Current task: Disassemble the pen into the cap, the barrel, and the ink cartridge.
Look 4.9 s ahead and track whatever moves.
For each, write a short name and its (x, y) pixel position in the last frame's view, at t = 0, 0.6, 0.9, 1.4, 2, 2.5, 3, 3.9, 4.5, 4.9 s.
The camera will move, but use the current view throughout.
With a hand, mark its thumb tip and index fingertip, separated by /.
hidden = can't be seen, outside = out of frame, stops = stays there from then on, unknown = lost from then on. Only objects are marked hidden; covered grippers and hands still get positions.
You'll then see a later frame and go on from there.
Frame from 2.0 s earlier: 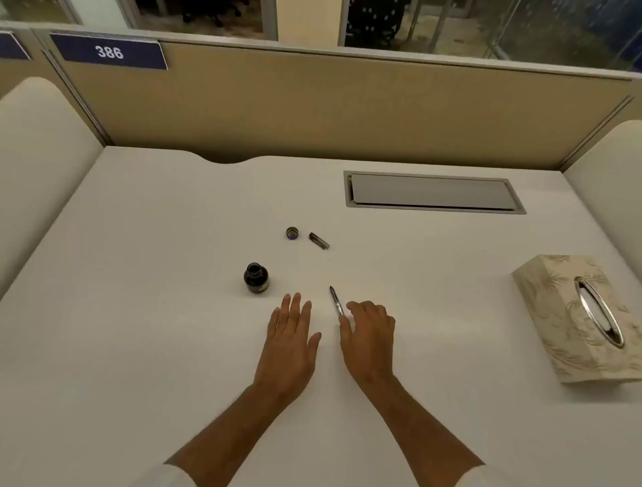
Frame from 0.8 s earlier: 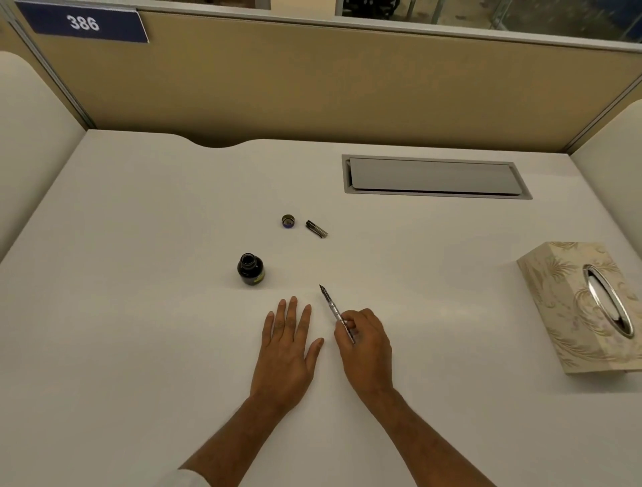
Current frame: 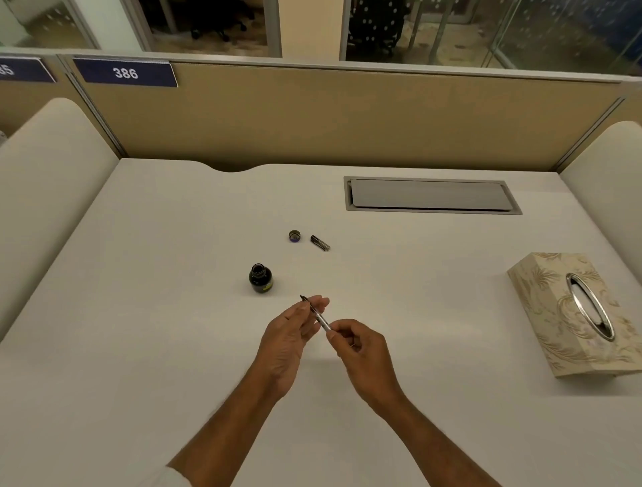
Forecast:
pen nib section with orange-tipped ink cartridge: (314, 310) (319, 302) (318, 306) (321, 303) (323, 298) (324, 296) (325, 295) (325, 291) (318, 287) (318, 294)
silver pen barrel: (328, 328) (334, 319) (332, 320) (344, 330) (348, 327) (350, 326) (349, 326) (348, 324) (362, 321) (381, 317)
left hand: (305, 309)/(320, 303) (314, 300)/(324, 295) (311, 302)/(321, 295) (312, 298)/(324, 293) (312, 292)/(325, 284) (313, 290)/(326, 283) (315, 288)/(328, 280) (316, 284)/(328, 277) (305, 278)/(312, 271) (302, 284)/(309, 278)
right hand: (331, 331)/(327, 329) (335, 320)/(329, 330) (337, 323)/(334, 329) (340, 320)/(337, 319) (344, 319)/(343, 313) (345, 317)/(343, 314) (342, 316)/(341, 313) (342, 310)/(337, 310) (357, 320)/(357, 314) (380, 318)/(377, 311)

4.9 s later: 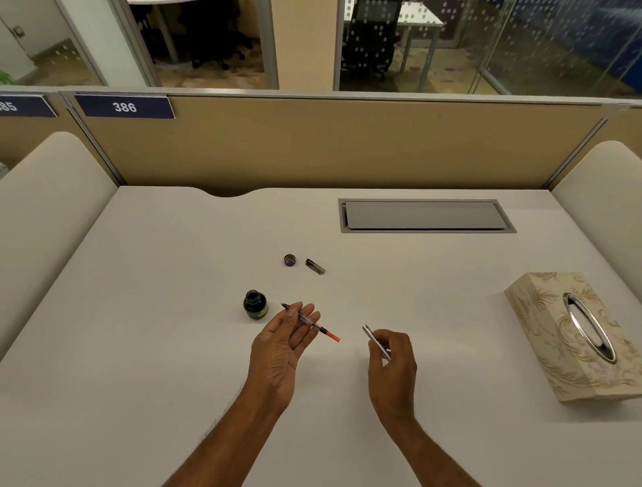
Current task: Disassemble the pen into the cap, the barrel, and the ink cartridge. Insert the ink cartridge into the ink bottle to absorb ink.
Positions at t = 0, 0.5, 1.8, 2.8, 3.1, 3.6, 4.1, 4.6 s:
pen nib section with orange-tipped ink cartridge: (311, 322) (312, 324) (291, 323) (262, 309) (264, 307) (260, 303) (258, 298) (255, 294)
left hand: (295, 313)/(302, 306) (298, 314)/(305, 308) (276, 313)/(287, 307) (261, 304)/(274, 304) (258, 300)/(273, 304) (260, 299)/(278, 303) (257, 295)/(275, 297) (254, 298)/(263, 298)
right hand: (375, 345)/(372, 338) (371, 347)/(368, 340) (319, 341)/(320, 337) (273, 320)/(270, 324) (272, 316)/(270, 314) (266, 312)/(266, 308) (263, 300)/(262, 300) (260, 297)/(259, 296)

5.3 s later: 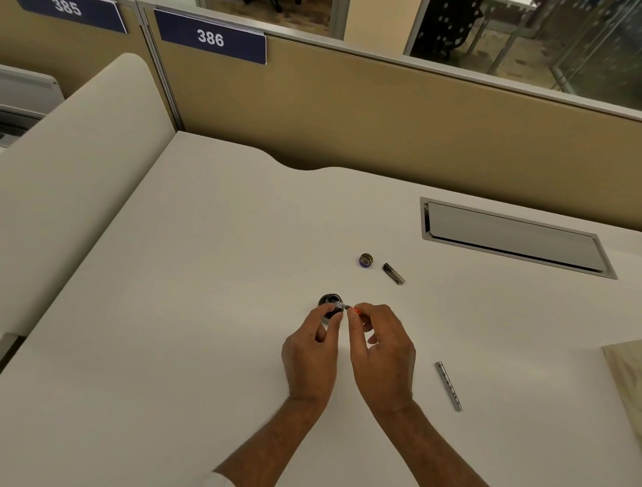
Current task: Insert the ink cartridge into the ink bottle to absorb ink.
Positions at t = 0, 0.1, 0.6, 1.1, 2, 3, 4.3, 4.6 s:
left hand: (339, 315)/(332, 306) (342, 312)/(335, 302) (332, 311)/(339, 310) (336, 306)/(341, 322) (344, 305)/(356, 307) (344, 303)/(357, 302) stops
right hand: (355, 316)/(355, 313) (353, 317)/(354, 312) (355, 316)/(353, 312) (354, 316)/(352, 312) (354, 313)/(352, 309) (355, 310)/(352, 303) (351, 307)/(348, 302) (346, 307)/(346, 304)

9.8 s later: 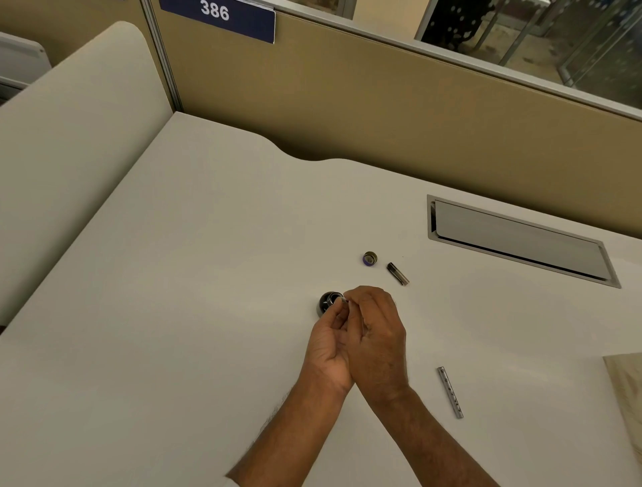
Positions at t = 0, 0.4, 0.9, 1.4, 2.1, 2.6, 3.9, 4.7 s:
pen nib section with orange-tipped ink cartridge: (343, 297) (343, 297) (343, 298) (348, 301) (360, 311) (363, 318) (374, 333) (469, 396)
left hand: (348, 300)/(363, 294) (350, 301)/(365, 296) (351, 302)/(366, 296) (354, 305)/(368, 300) (364, 311)/(371, 307) (362, 317)/(372, 315) (371, 335)/(379, 332) (470, 398)/(479, 402)
right hand: (361, 305)/(350, 296) (361, 304)/(350, 296) (360, 306)/(351, 297) (361, 308)/(352, 302) (367, 320)/(358, 313) (367, 326)/(359, 320) (381, 349)/(383, 340) (473, 416)/(480, 410)

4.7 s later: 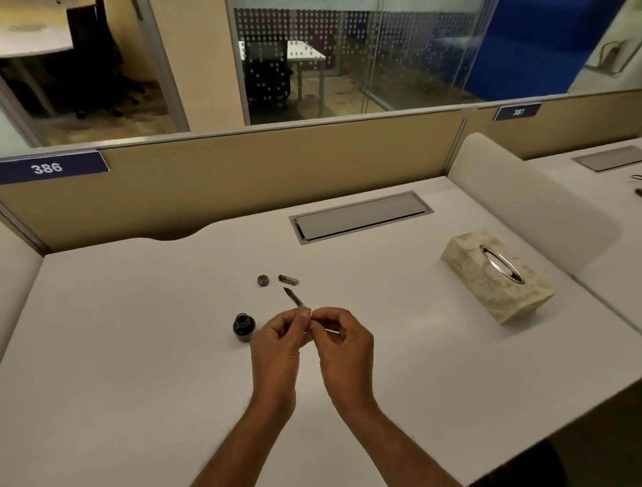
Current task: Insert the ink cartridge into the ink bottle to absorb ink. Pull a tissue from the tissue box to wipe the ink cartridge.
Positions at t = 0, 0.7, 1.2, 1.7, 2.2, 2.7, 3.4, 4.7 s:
pen nib section with orange-tipped ink cartridge: (305, 310) (422, 298) (456, 291) stops
left hand: (305, 311)/(314, 311) (417, 301)/(428, 299) (455, 290)/(456, 291) (459, 285)/(460, 287) (459, 282)/(462, 285) (458, 282)/(460, 285) (456, 284)/(458, 287) (457, 287)/(459, 289)
right hand: (313, 319)/(312, 313) (429, 309)/(431, 301) (531, 278)/(532, 273) (522, 279)/(516, 267) (511, 273)/(505, 270) (506, 264)/(504, 261) (502, 270)/(502, 266) (507, 255)/(504, 258)

